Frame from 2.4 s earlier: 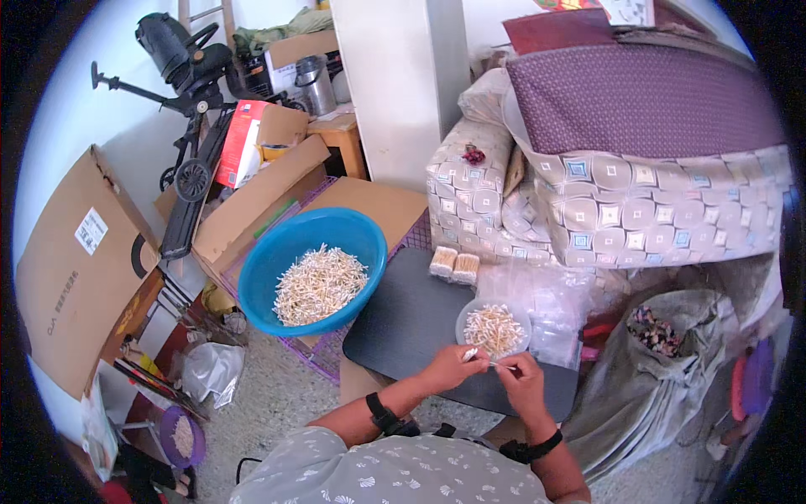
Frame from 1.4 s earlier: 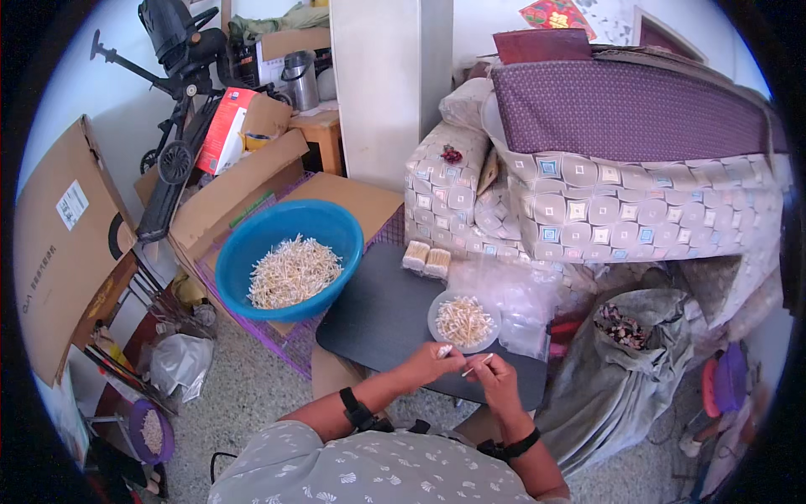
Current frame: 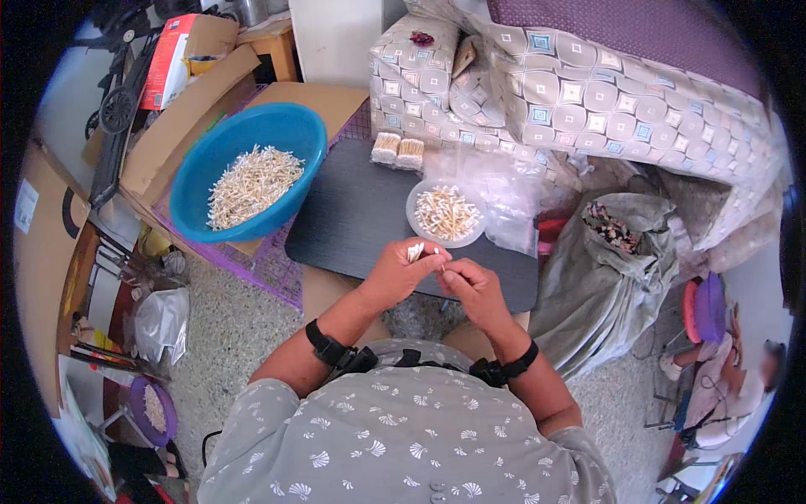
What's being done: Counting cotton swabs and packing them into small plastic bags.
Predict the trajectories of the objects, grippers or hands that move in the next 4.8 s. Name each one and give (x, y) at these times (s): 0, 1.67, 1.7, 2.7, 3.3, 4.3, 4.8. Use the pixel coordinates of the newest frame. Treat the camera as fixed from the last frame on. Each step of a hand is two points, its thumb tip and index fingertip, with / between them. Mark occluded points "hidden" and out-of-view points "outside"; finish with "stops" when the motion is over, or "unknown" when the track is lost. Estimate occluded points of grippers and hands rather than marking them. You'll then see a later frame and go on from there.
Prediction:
bunch of cotton swabs: (416, 252) (401, 244) (403, 245) (395, 228) (413, 233) (412, 245) (424, 258)
single cotton swab: hidden hidden hidden (445, 224) (440, 259) (448, 259) (453, 251)
left hand: (441, 259)/(445, 258) (416, 240)/(429, 249) (418, 241)/(430, 249) (421, 232)/(425, 226) (439, 238)/(443, 244) (441, 252)/(447, 252) (447, 274)/(444, 274)
right hand: (444, 275)/(445, 275) (449, 233)/(454, 227) (449, 232)/(454, 226) (454, 220)/(454, 220) (442, 264)/(440, 270) (453, 266)/(454, 267) (456, 266)/(454, 263)

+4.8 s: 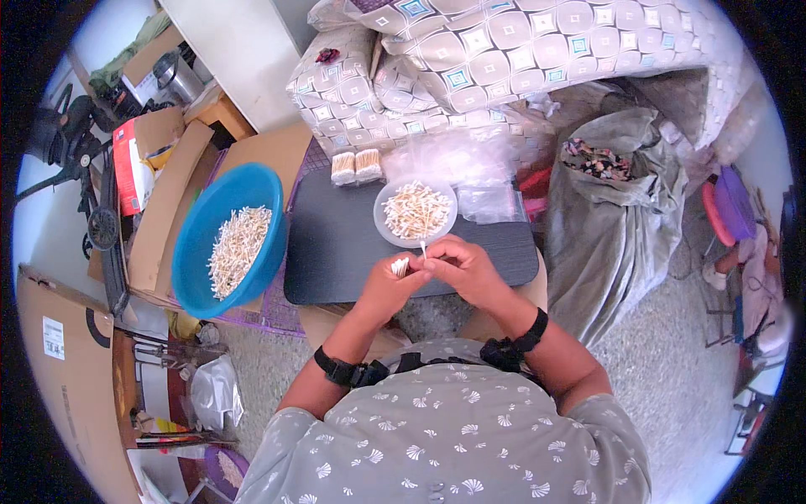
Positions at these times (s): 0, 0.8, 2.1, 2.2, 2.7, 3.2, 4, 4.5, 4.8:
bunch of cotton swabs: (399, 266) (383, 264) (393, 254) (396, 254) (394, 257) (387, 253) (348, 242) (360, 249) (360, 248)
single cotton swab: (423, 251) (419, 264) (432, 261) (432, 260) (430, 263) (410, 264) hidden hidden hidden
left hand: (427, 274)/(425, 274) (415, 262)/(421, 262) (414, 250)/(426, 250) (415, 249)/(427, 251) (414, 251)/(426, 254) (406, 247)/(410, 260) (355, 235)/(365, 241) (365, 241)/(369, 245) (365, 241)/(369, 244)
right hand: (428, 265)/(427, 262) (425, 279)/(432, 277) (441, 268)/(442, 269) (443, 268)/(444, 268) (442, 267)/(442, 266) (417, 271)/(420, 266) (459, 240)/(458, 231) (447, 222)/(440, 211) (443, 219)/(438, 214)

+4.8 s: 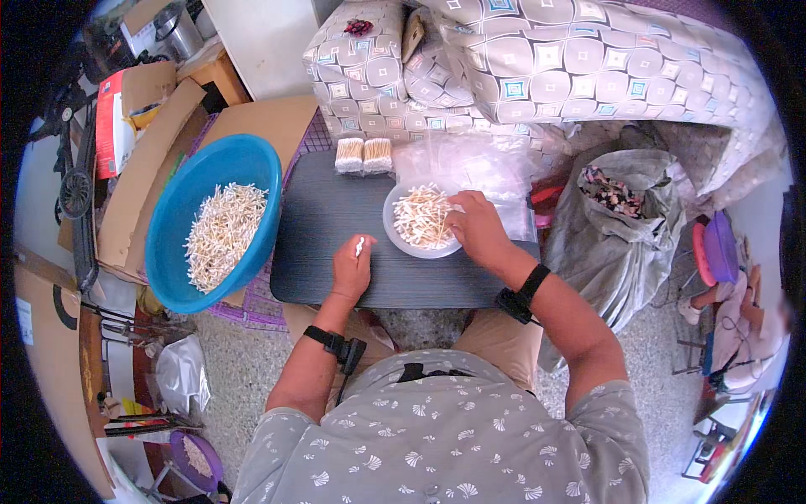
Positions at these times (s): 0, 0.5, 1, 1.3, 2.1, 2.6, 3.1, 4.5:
bunch of cotton swabs: (360, 246) (359, 246) (375, 243) (385, 258) (392, 268) (391, 269) (412, 279) (396, 270)
single cotton swab: (455, 208) (473, 200) (444, 253) (427, 270) (431, 277) (435, 273) (447, 269) (433, 281)
left hand: (367, 239)/(370, 242) (366, 237)/(369, 240) (398, 241)/(413, 236) (412, 258)/(427, 255) (422, 271)/(428, 267) (423, 272)/(430, 266) (442, 289)/(441, 288) (428, 276)/(433, 274)
right hand: (456, 228)/(453, 223) (470, 215)/(467, 212) (450, 258)/(448, 254) (438, 284)/(433, 281) (439, 287)/(439, 285) (444, 282)/(447, 279) (446, 282)/(447, 280) (440, 292)/(442, 292)

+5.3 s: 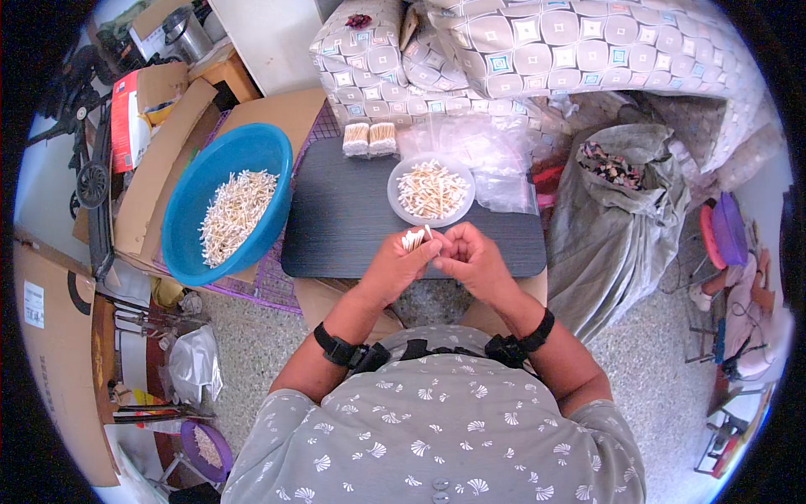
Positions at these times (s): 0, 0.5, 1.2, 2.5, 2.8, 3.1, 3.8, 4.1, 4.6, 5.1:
bunch of cotton swabs: (413, 239) (388, 223) (371, 198) (378, 162) (388, 214) (402, 230) (414, 243) (420, 246) (438, 257) (423, 243)
single cotton swab: (429, 234) (412, 240) hidden hidden hidden hidden hidden hidden hidden hidden
single cotton swab: hidden hidden hidden hidden (431, 237) (433, 247) (449, 255) (459, 253) (457, 249) (455, 256)
left hand: (438, 242)/(443, 248) (404, 219)/(416, 234) (388, 193)/(395, 194) (399, 167)/(400, 170) (411, 224)/(415, 224) (426, 242)/(431, 240) (437, 253)/(439, 250) (440, 254)/(444, 255) (454, 274)/(450, 273) (449, 254)/(456, 254)
right hand: (437, 262)/(444, 245) (440, 254)/(444, 247) (478, 231)/(479, 225) (480, 230)/(482, 227) (477, 233)/(468, 236) (444, 257)/(432, 266) (451, 262)/(450, 264) (458, 257)/(460, 254) (456, 263)/(455, 261) (456, 269)/(455, 271)

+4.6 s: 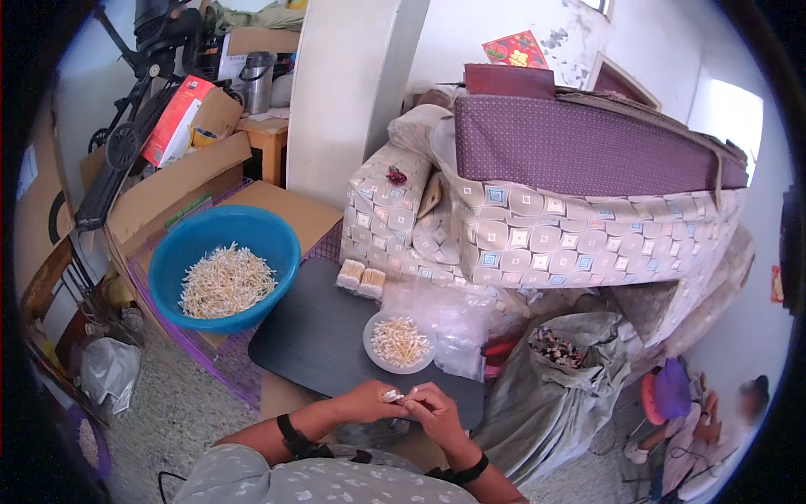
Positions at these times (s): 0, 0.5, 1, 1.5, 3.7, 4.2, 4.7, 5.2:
bunch of cotton swabs: (392, 396) (386, 380) (385, 382) (382, 374) (355, 354) (361, 347) (367, 360) (364, 362)
left hand: (402, 412)/(398, 411) (405, 395)/(410, 397) (404, 393)/(407, 397) (403, 381)/(407, 387) (370, 356)/(381, 360) (383, 352)/(392, 349) (393, 368)/(397, 367) (389, 369)/(396, 368)
right hand: (408, 404)/(407, 402) (405, 408)/(403, 410) (406, 409)/(405, 408) (405, 399)/(406, 398) (406, 325)/(410, 324) (396, 375)/(396, 377) (404, 379)/(401, 380) (406, 379)/(406, 378)

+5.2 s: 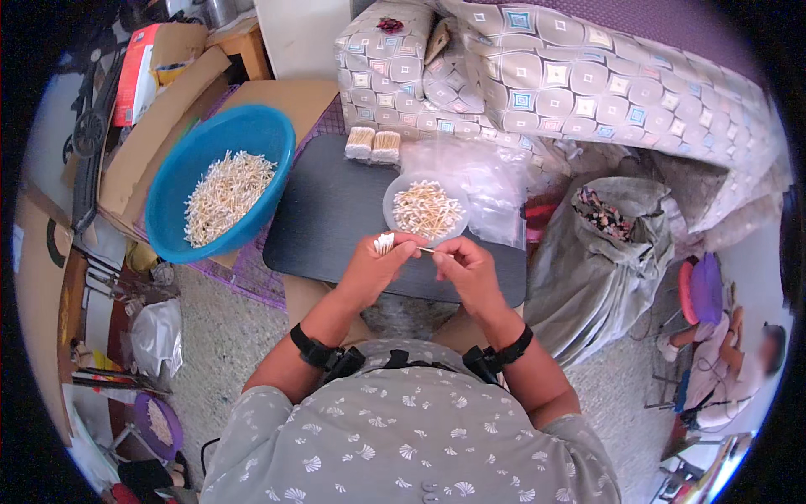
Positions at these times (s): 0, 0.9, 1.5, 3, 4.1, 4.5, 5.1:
bunch of cotton swabs: (384, 243) (389, 245) (386, 247) (362, 224) (358, 228) (381, 228) (385, 241)
single cotton swab: hidden hidden hidden hidden (453, 202) (431, 239) (427, 251)
left hand: (415, 247)/(423, 244) (419, 252)/(424, 251) (417, 252)/(422, 253) (376, 222)/(387, 224) (375, 228)/(379, 228) (410, 233)/(415, 227) (414, 247)/(417, 241)
right hand: (437, 256)/(437, 255) (422, 272)/(427, 273) (423, 272)/(426, 271) (442, 241)/(443, 231) (450, 204)/(450, 201) (438, 239)/(436, 237) (434, 256)/(436, 254)

